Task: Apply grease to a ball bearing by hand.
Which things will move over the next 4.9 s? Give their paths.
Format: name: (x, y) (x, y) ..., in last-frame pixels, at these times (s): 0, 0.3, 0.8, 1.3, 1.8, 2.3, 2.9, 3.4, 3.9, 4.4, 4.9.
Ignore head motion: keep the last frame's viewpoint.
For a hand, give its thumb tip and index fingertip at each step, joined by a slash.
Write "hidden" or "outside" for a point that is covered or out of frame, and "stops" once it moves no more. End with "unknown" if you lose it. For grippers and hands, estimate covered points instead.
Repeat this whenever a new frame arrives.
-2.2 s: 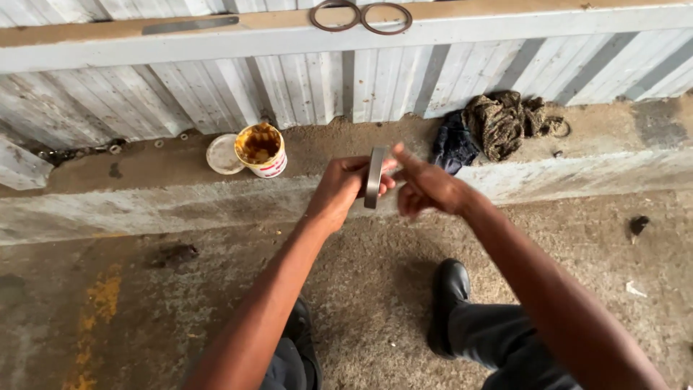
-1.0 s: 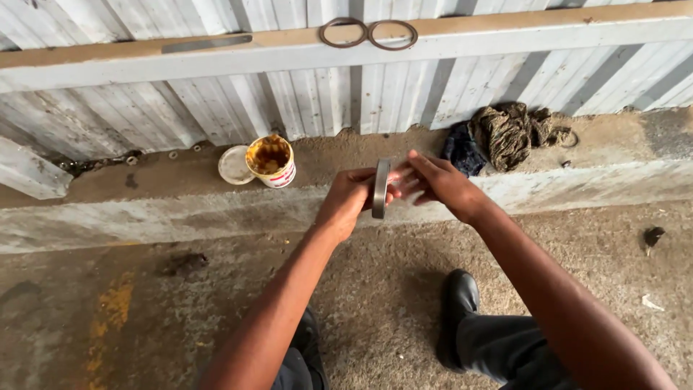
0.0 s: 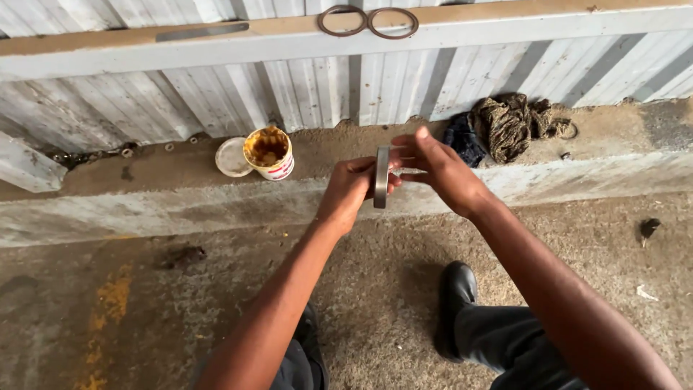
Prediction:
steel ball bearing: (381, 178) (381, 178) (388, 183) (378, 186) (387, 181) (378, 168) (381, 168) (384, 162) (378, 159) (359, 159) (361, 165)
left hand: (385, 162)/(398, 165) (382, 172)/(392, 168) (398, 170)/(404, 174) (378, 170)/(390, 169) (390, 164)/(400, 162) (362, 151)/(381, 153) (358, 140)/(381, 155) (356, 142)/(373, 149) (340, 131)/(370, 137) (309, 140)/(368, 126) (325, 138)/(367, 125)
right hand: (427, 128)/(397, 145) (377, 200)/(380, 152) (411, 150)/(412, 180) (381, 218)/(378, 159) (427, 132)/(410, 162) (407, 151)/(395, 151) (412, 151)/(402, 148) (418, 140)/(397, 146) (409, 149)/(393, 153) (400, 160)/(384, 159) (391, 183)/(382, 136)

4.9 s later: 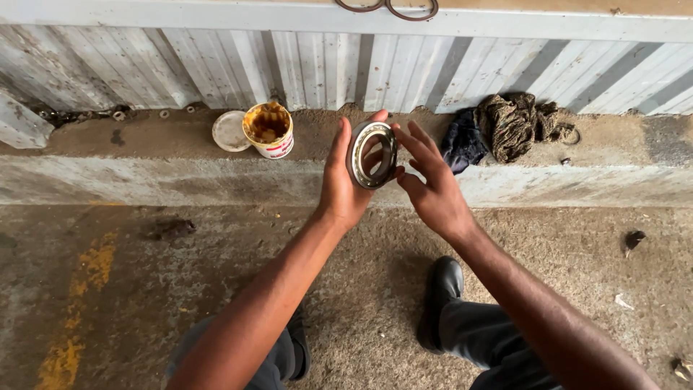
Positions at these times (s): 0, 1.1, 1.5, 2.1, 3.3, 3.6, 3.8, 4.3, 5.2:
steel ball bearing: (372, 155) (377, 160) (369, 157) (358, 156) (383, 172) (366, 154) (350, 146) (349, 143) (363, 160)
left hand: (338, 123)/(382, 113) (351, 127)/(387, 123) (338, 123)/(381, 122) (325, 118)/(373, 126) (363, 121)/(396, 148) (332, 113)/(378, 120) (310, 112)/(348, 109) (304, 115)/(349, 103) (330, 136)/(350, 137)
right hand: (401, 178)/(397, 127) (399, 193)/(380, 136) (397, 192)/(365, 155) (410, 188)/(371, 187) (429, 170)/(388, 146) (427, 167)/(386, 142) (407, 183)/(374, 146) (407, 196)/(385, 147) (408, 171)/(416, 124)

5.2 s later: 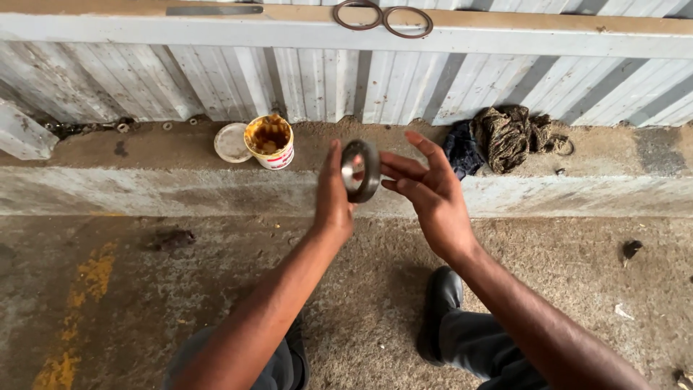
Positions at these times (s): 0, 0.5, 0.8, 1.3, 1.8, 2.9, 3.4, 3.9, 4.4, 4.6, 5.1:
steel ball bearing: (361, 171) (373, 166) (375, 166) (378, 170) (364, 166) (372, 167) (340, 151) (339, 151) (368, 167) stops
left hand: (328, 148)/(348, 149) (338, 139)/(388, 133) (339, 136)/(390, 129) (351, 141)/(391, 137) (326, 136)/(372, 145) (344, 130)/(385, 137) (307, 134)/(334, 111) (309, 131)/(333, 110) (340, 137)/(375, 132) (343, 140)/(378, 134) (344, 142)/(379, 140)
right hand: (405, 181)/(411, 136) (423, 187)/(401, 145) (411, 187)/(394, 144) (407, 200)/(384, 146) (406, 192)/(366, 195) (430, 174)/(391, 156) (387, 222)/(359, 169) (393, 219)/(369, 181) (422, 169)/(402, 150) (415, 171)/(393, 151) (399, 198)/(372, 175)

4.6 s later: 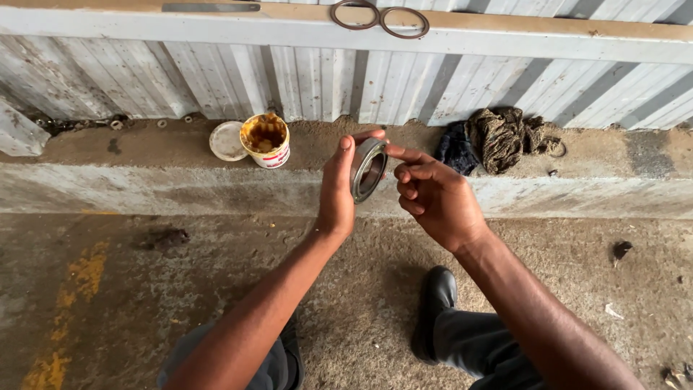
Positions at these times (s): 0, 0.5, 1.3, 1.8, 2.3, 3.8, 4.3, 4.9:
steel ball bearing: (369, 169) (368, 171) (376, 182) (366, 181) (364, 175) (393, 161) stops
dark blue rag: (457, 147) (457, 147) (457, 147) (457, 147) (457, 147) (457, 147) (457, 152) (455, 168)
left hand: (343, 140)/(377, 135) (344, 142)/(378, 141) (357, 140)/(389, 156) (340, 142)/(372, 155) (336, 129)/(376, 149) (359, 131)/(395, 140) stops
right hand: (414, 172)/(392, 152) (398, 199)/(371, 175) (413, 180)/(390, 162) (385, 203)/(363, 195) (426, 174)/(405, 167) (444, 177)/(439, 160) (425, 213)/(435, 178) (432, 195)/(442, 194)

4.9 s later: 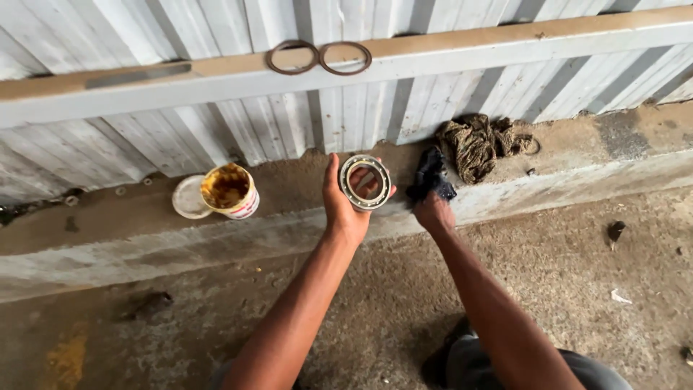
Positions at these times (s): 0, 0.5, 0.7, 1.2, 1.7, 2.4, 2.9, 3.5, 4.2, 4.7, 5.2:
steel ball bearing: (364, 182) (358, 177) (359, 179) (326, 172) (336, 172) (340, 175) (346, 172) (366, 172) (370, 179) (363, 174) (366, 182)
brown seal ring: (345, 57) (345, 57) (378, 50) (364, 124) (344, 166) (330, 179) (338, 175) (359, 175) (364, 179) (359, 175) (362, 183)
dark blue rag: (431, 177) (403, 167) stops
left hand: (329, 157)/(364, 161) (320, 156)/(356, 152) (318, 158)/(356, 153) (282, 155)/(323, 139) (294, 151)/(334, 139) (295, 154)/(339, 142) (302, 150)/(342, 148) (352, 157)/(360, 153) (360, 163)/(366, 158) (354, 158)/(357, 155) (362, 164)/(362, 163)
right hand: (419, 200)/(429, 197) (393, 91)/(400, 78) (393, 65)/(395, 60) (410, 120)/(398, 126) (386, 167)/(385, 165) (370, 174)/(373, 176) (372, 169)/(364, 175) (387, 154)/(375, 151) (385, 158)/(377, 156) (384, 158)/(371, 148) (377, 165)/(366, 156)

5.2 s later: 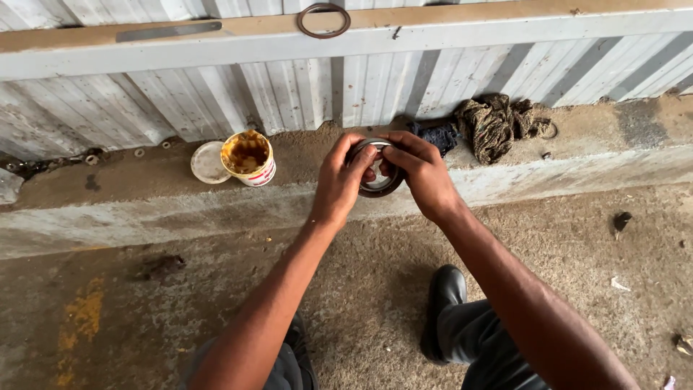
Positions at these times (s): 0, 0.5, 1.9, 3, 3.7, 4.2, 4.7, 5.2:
steel ball bearing: (376, 168) (376, 155) (378, 155) (374, 147) (377, 160) (376, 152) (376, 156) (376, 161)
brown seal ring: (376, 168) (376, 155) (378, 155) (374, 147) (377, 161) (376, 152) (376, 157) (376, 164)
left hand: (373, 148)/(373, 147) (368, 140)/(372, 135) (371, 140)/(374, 132) (355, 134)/(357, 131) (376, 147)/(372, 141) (363, 138)/(364, 136) (371, 142)/(371, 135) (371, 152)/(367, 147)
right hand: (388, 150)/(378, 140) (397, 142)/(384, 130) (398, 139)/(386, 130) (399, 138)/(386, 129) (389, 145)/(380, 137) (397, 138)/(386, 128) (393, 141)/(383, 133) (386, 148)/(380, 142)

